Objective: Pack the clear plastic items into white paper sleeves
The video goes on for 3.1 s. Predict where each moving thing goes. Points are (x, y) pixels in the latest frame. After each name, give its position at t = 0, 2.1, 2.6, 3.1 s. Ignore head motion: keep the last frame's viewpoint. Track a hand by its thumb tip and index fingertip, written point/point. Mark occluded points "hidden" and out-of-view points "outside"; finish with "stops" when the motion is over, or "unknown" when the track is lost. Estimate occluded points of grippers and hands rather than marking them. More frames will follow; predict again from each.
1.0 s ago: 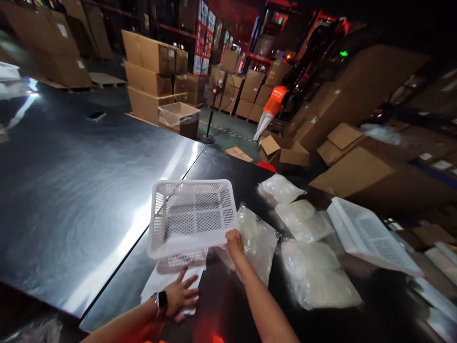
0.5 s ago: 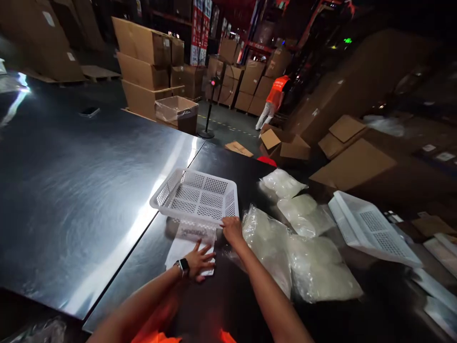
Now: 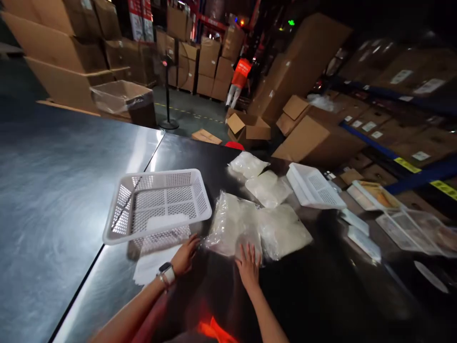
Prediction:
plastic bag of clear items: (234, 226) (247, 224) (253, 229) (253, 237)
right hand: (240, 256)/(237, 244) (235, 228)/(235, 226) (237, 235)/(237, 231) (244, 241)/(239, 236)

